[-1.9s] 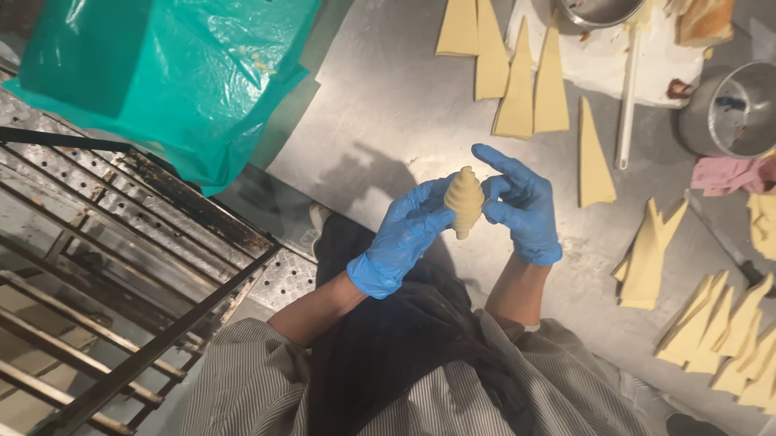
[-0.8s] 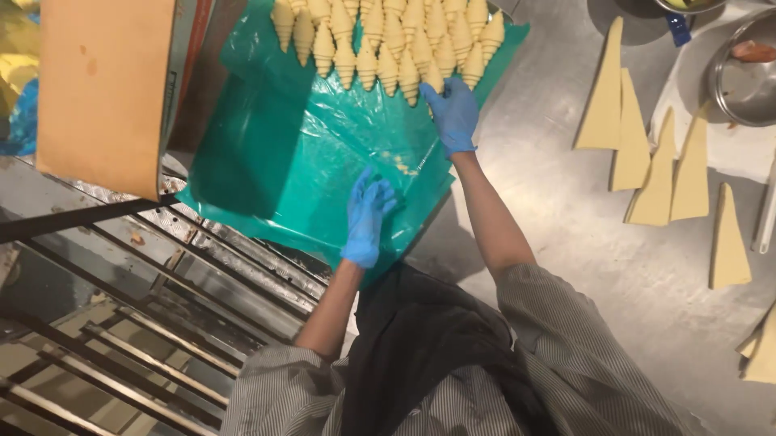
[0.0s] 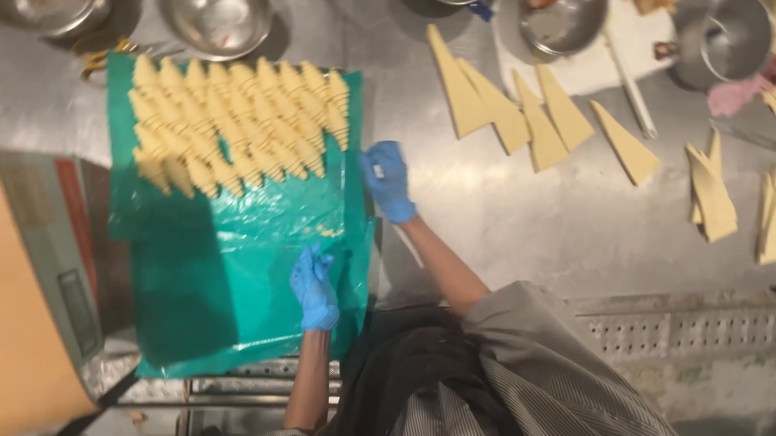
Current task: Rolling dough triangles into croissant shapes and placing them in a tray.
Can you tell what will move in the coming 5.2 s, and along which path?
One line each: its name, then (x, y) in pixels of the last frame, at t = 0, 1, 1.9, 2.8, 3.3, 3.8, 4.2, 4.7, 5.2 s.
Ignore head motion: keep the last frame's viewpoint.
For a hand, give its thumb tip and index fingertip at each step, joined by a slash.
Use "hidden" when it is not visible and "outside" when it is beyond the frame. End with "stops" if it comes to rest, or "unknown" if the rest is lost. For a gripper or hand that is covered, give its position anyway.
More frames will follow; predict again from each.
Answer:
croissant dough triangle: (460, 92) (456, 89) (455, 89) (439, 242) (442, 253) (440, 244) (441, 226) (440, 209) (440, 211)
left hand: (308, 252)/(312, 249) (454, 261)/(440, 228) (450, 257)/(437, 226) (437, 265)/(434, 255) (440, 285)/(447, 284) (480, 309)/(461, 268) (481, 307)/(464, 266) (482, 305)/(468, 263) (491, 303)/(467, 260)
right hand: (360, 158)/(367, 159) (472, 140)/(456, 96) (464, 75)/(463, 76) (483, 266)/(475, 258) (439, 235)/(428, 234) (434, 220)/(427, 223) (425, 150)/(420, 159) (416, 89)/(409, 99) (419, 82)/(413, 83)

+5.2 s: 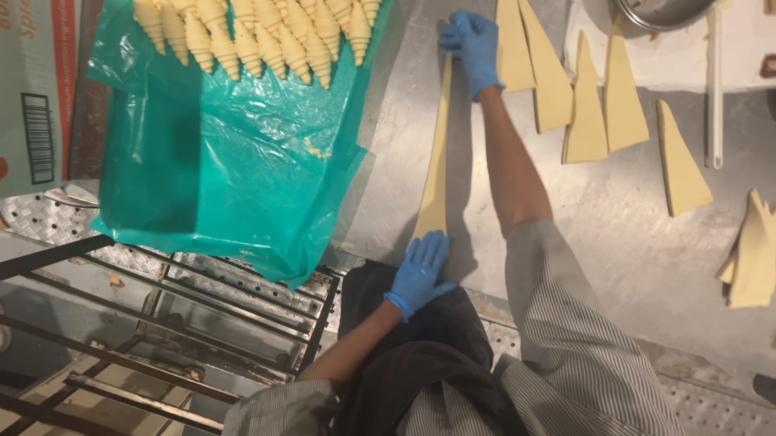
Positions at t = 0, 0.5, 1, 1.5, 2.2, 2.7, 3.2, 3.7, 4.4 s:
croissant dough triangle: (436, 176) (437, 190) (437, 190) (434, 200) (432, 201) (432, 201) (432, 198) (430, 202) (430, 210)
left hand: (454, 287)/(445, 237) (434, 280)/(413, 228) (426, 303)/(422, 257) (428, 297)/(425, 251) (430, 288)/(428, 245) (429, 296)/(428, 244) (434, 287)/(431, 233) (422, 241)/(428, 225) (423, 240)/(428, 226)
right hand: (460, 16)/(453, 15) (435, 270)/(457, 239) (434, 293)/(439, 260) (423, 286)/(435, 253) (421, 279)/(434, 246) (422, 276)/(435, 243) (427, 268)/(436, 236) (434, 243)/(434, 233) (431, 243)/(432, 228)

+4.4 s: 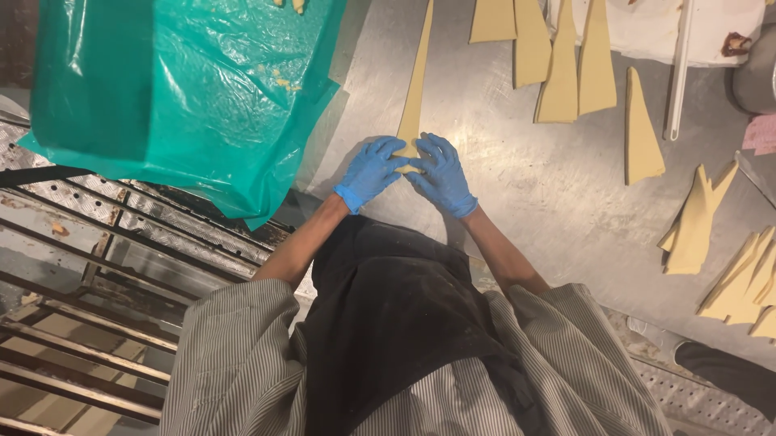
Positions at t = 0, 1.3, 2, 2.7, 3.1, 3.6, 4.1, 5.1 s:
croissant dough triangle: (409, 145) (426, 155) (444, 205) (467, 213) (466, 217) stops
left hand: (398, 178)/(405, 162) (410, 150)/(423, 136) (436, 220)/(449, 181) (449, 232)/(465, 201) (456, 233)/(471, 200) stops
right hand: (407, 177)/(410, 160) (427, 169)/(428, 105) (450, 236)/(450, 146) (472, 249)/(479, 156) (477, 245)/(487, 154) (480, 245)/(488, 159) (479, 245)/(490, 161) (477, 248)/(487, 168)

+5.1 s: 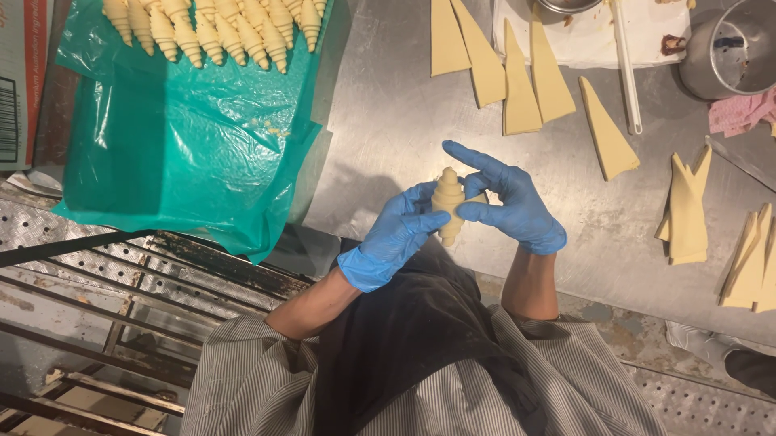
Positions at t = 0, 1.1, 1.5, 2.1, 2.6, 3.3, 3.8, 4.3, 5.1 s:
croissant dough triangle: (447, 205) (457, 204) (456, 204) (460, 204) (458, 203) (440, 184) (353, 125) outside (246, 6)
left hand: (440, 217)/(448, 187) (444, 219)/(453, 190) (447, 217)/(454, 187) (449, 216)/(453, 185) (451, 218)/(456, 188) (430, 202)/(437, 174) (341, 134)/(348, 107) (272, 48)/(255, 15) (277, 39)/(262, 6)
right hand: (456, 217)/(452, 147) (466, 211)/(466, 150) (467, 215)/(465, 152) (470, 217)/(471, 152) (471, 212)/(476, 150) (458, 188)/(461, 134) (372, 135)/(355, 124) (272, 7)/(296, 5) (302, 13)/(315, 12)

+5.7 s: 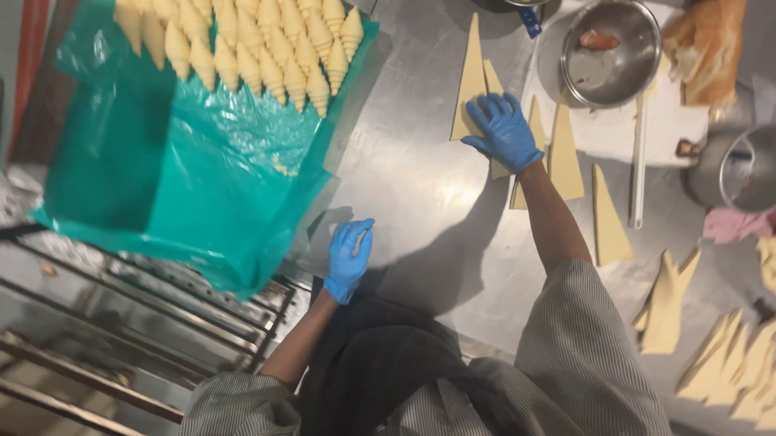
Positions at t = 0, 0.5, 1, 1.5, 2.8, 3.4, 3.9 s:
croissant dough triangle: (470, 91) (472, 85) (473, 86) (393, 233) (392, 232) (405, 209) (409, 205)
left hand: (369, 233)/(371, 222) (375, 241)/(375, 233) (404, 240)/(405, 223) (383, 257)/(381, 241) (409, 305)/(398, 260) (414, 307)/(404, 262) (417, 307)/(406, 261)
right hand: (463, 141)/(470, 102) (465, 134)/(465, 121) (492, 92)/(486, 91) (419, 271)/(420, 258) (396, 195)/(389, 197) (429, 93)/(420, 100) (441, 56)/(432, 64)

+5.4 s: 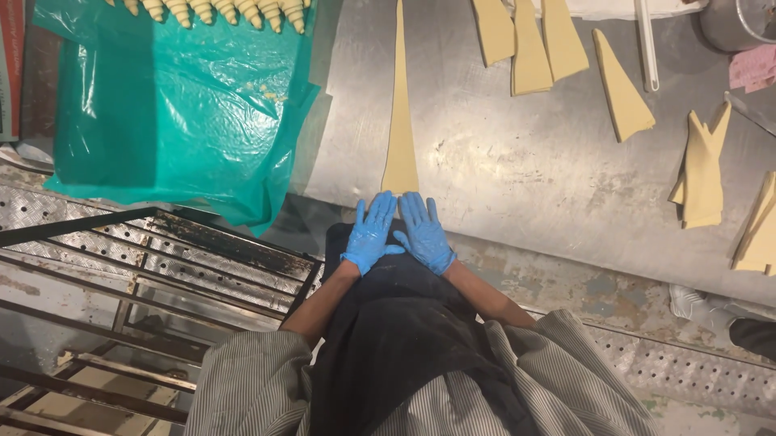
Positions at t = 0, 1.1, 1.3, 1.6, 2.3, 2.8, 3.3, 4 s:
left hand: (401, 250)/(393, 199) (401, 237)/(396, 182) (403, 232)/(396, 180) (403, 238)/(395, 181) (405, 213)/(395, 165) (394, 179)/(396, 169) (397, 180)/(403, 167) (396, 179)/(402, 165)
right hand: (395, 234)/(403, 198) (391, 219)/(402, 182) (392, 214)/(402, 178) (392, 215)/(400, 178) (400, 188)/(400, 163) (403, 183)/(403, 166) (403, 179)/(397, 163) (403, 177)/(400, 160)

